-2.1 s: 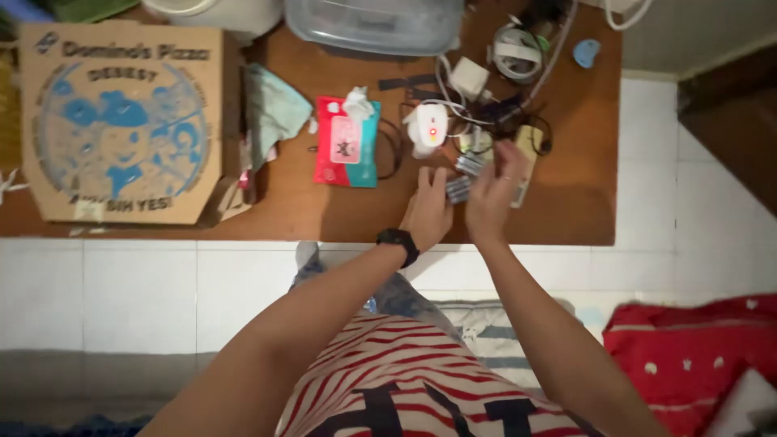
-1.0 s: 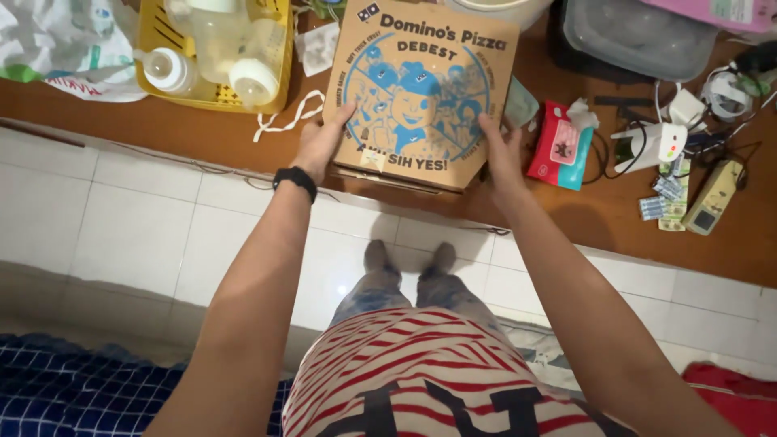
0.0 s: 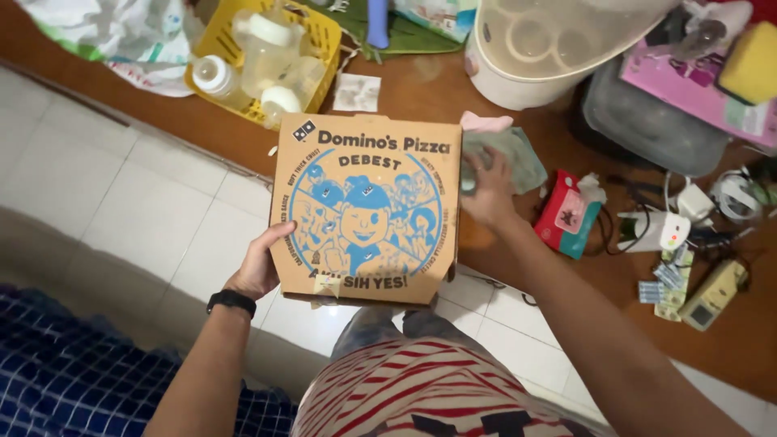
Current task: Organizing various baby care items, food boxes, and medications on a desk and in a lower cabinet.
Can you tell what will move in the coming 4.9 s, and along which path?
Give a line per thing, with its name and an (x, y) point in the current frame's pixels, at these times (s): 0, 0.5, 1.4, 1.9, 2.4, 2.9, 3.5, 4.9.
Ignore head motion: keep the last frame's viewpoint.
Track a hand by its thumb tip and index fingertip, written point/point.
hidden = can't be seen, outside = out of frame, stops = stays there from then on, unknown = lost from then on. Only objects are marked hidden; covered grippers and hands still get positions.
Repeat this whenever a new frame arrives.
Domino's pizza box: (368, 209) (383, 218) (532, 155) (537, 160) stops
green and pink cloths: (504, 155) (532, 144) (559, 120) (539, 126) (523, 143) stops
stained white tissue: (357, 92) (357, 92) (357, 92) (357, 92) (390, 98) (336, 60) outside hidden
white and green Makuku plastic bag: (115, 39) (115, 39) (115, 39) (115, 39) (115, 39) (115, 39) (115, 39) (82, 11)
left hand: (289, 223)/(312, 222) (306, 240)/(328, 236) (459, 139)/(457, 132) (408, 134)/(400, 119) (393, 155)/(397, 122) (356, 90)/(372, 90) (265, 53)/(262, 47) outside
right hand: (450, 191)/(463, 153) (503, 163)/(508, 137) (560, 152)/(600, 112) (483, 162)/(509, 132) (463, 146)/(480, 128) (410, 97)/(417, 86) (289, 51)/(295, 47) outside

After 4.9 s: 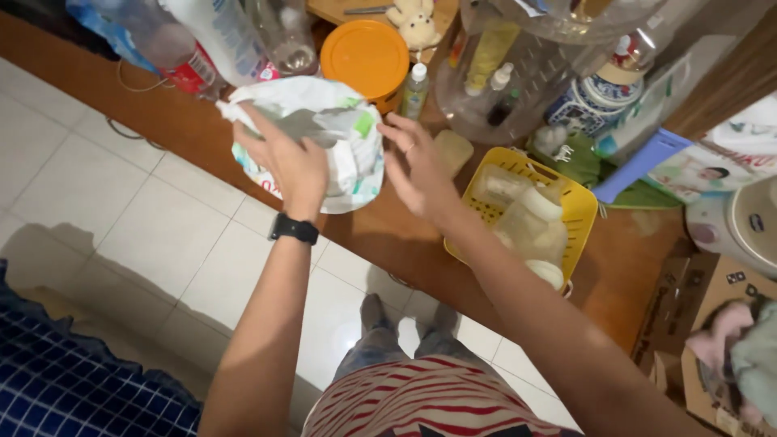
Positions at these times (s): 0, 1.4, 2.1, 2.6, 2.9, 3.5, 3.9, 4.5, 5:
beige striped baby mitten: (452, 152) (464, 141) (468, 152) (495, 198) (447, 232) (475, 267) (526, 350) (551, 433) outside
left hand: (305, 143)/(246, 102) (476, 177)/(489, 163) (470, 173)/(461, 173) (499, 235)/(490, 230) (428, 256)/(428, 257) (464, 295)/(473, 294) (562, 393)/(558, 386) outside outside
right hand: (386, 157)/(382, 127) (604, 243)/(600, 233) (615, 237)/(615, 228) (538, 232)/(533, 216) (496, 268)/(488, 244) (502, 325)/(509, 308) outside/(589, 421) outside outside

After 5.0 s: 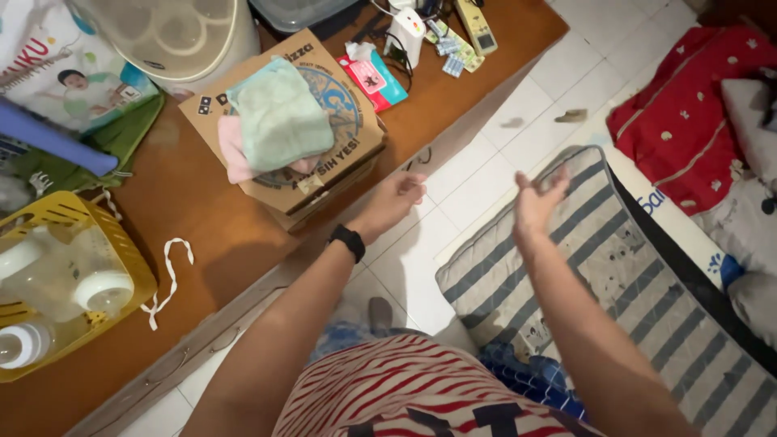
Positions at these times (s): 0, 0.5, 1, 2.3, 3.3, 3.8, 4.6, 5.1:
green and pink cloths: (274, 119) (274, 119) (294, 105) (163, 170) stops
yellow basket of baby bottles: (63, 285) (63, 285) (63, 285) (57, 252) (41, 254) stops
white cotton ball: (10, 192) (10, 192) (10, 192) (10, 192) outside outside outside outside
left hand: (424, 189)/(425, 184) (294, 100)/(282, 87) (281, 113)/(258, 118) outside outside outside outside outside
right hand: (517, 177)/(562, 166) (365, 97)/(366, 88) (315, 127)/(300, 100) (17, 156)/(6, 158) (56, 166)/(43, 167) (42, 152)/(22, 151) (52, 171)/(48, 177) (73, 196)/(89, 173)

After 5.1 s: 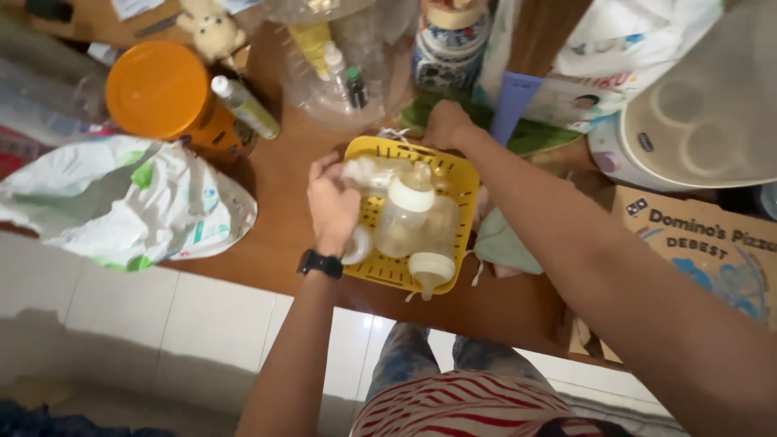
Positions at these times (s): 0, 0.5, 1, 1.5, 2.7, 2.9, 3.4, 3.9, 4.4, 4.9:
white and green Makuku plastic bag: (131, 204) (131, 204) (131, 204) (131, 204) (131, 204) (120, 242) (139, 239) outside outside outside
white cotton ball: (361, 171) (530, 192) (764, 301) outside (260, 260) (146, 212) hidden hidden hidden hidden
small white hair clip: hidden (599, 193) outside outside hidden hidden hidden hidden hidden hidden
left hand: (347, 181)/(351, 170) (518, 185)/(538, 181) (758, 277)/(754, 298) outside (238, 262)/(241, 236) (121, 255)/(109, 234) (57, 267)/(32, 239) outside outside outside
right hand: (414, 144)/(438, 134) (597, 195)/(607, 181) outside outside (253, 263)/(244, 258) (140, 219)/(132, 211) (126, 243)/(129, 220) (49, 368)/(87, 328) outside outside

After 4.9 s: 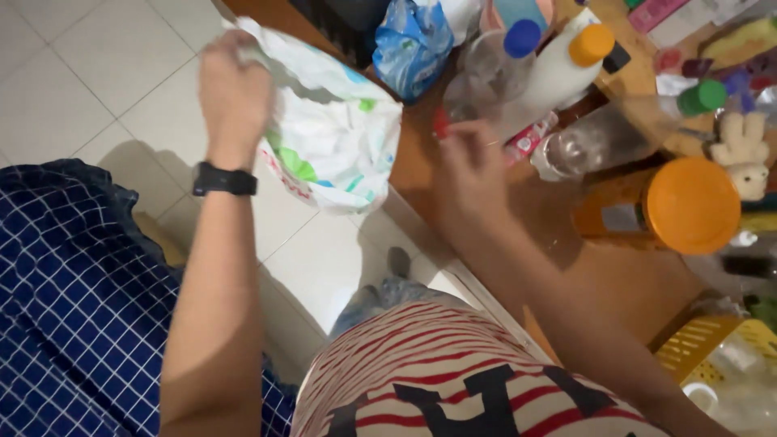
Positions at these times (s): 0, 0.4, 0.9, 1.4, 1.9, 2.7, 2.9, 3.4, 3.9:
white and green Makuku plastic bag: (325, 121) (314, 11) (314, 5) (321, 20) (363, 76) (491, 151) (526, 149) (543, 159) (574, 182)
yellow-green spray bottle with white top: (725, 218) (725, 218) (725, 218) (725, 218) (725, 218) (725, 218) (725, 218) (721, 218) (709, 252)
left hand: (247, 69)/(248, 38) outside outside outside (344, 14)/(349, 44) (483, 188)/(509, 152) (529, 186)/(567, 149) (560, 193)/(592, 152) (587, 233)/(600, 225)
right hand: (444, 144)/(451, 134) (349, 96)/(400, 26) (358, 75)/(403, 30) (377, 87)/(380, 83) (414, 137)/(421, 130) (667, 256)/(719, 248) (676, 235)/(755, 215) (678, 220)/(739, 218) (703, 219)/(708, 233)

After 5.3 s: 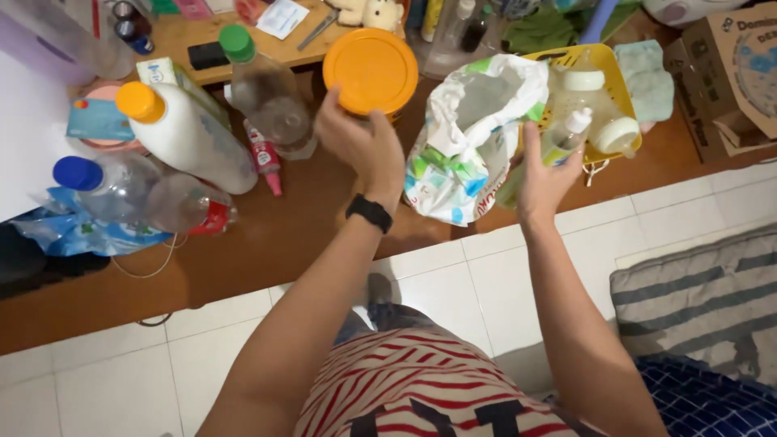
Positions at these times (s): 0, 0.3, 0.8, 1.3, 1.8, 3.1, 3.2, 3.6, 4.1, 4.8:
yellow-green spray bottle with white top: (552, 148) (541, 150) (512, 124) (355, 99) (431, 156) (318, 180) (311, 182) (329, 182) (360, 144) outside
orange canister: (370, 76) (371, 86) (399, 77) (388, 70) stops
clear bottle with green cap: (268, 95) (268, 95) (268, 95) (271, 86) (331, 57) (303, 53) stops
small pink spray bottle: (265, 158) (265, 158) (265, 158) (265, 158) (265, 158) (280, 175) (278, 170) (295, 157) (329, 111) outside
left hand: (372, 111)/(333, 87) (391, 129)/(341, 128) (389, 154)/(366, 127) (318, 133)/(253, 109) (355, 111)/(303, 87) (297, 183)/(296, 167) (296, 173)/(289, 153) (311, 165)/(292, 134) (337, 154)/(325, 117) outside
right hand: (528, 126)/(547, 125) (520, 125)/(537, 125) (482, 107)/(507, 100) (337, 102)/(365, 97) (406, 140)/(430, 144) (312, 187)/(323, 167) (308, 189)/(314, 162) (311, 179)/(328, 158) (342, 132)/(372, 104) outside

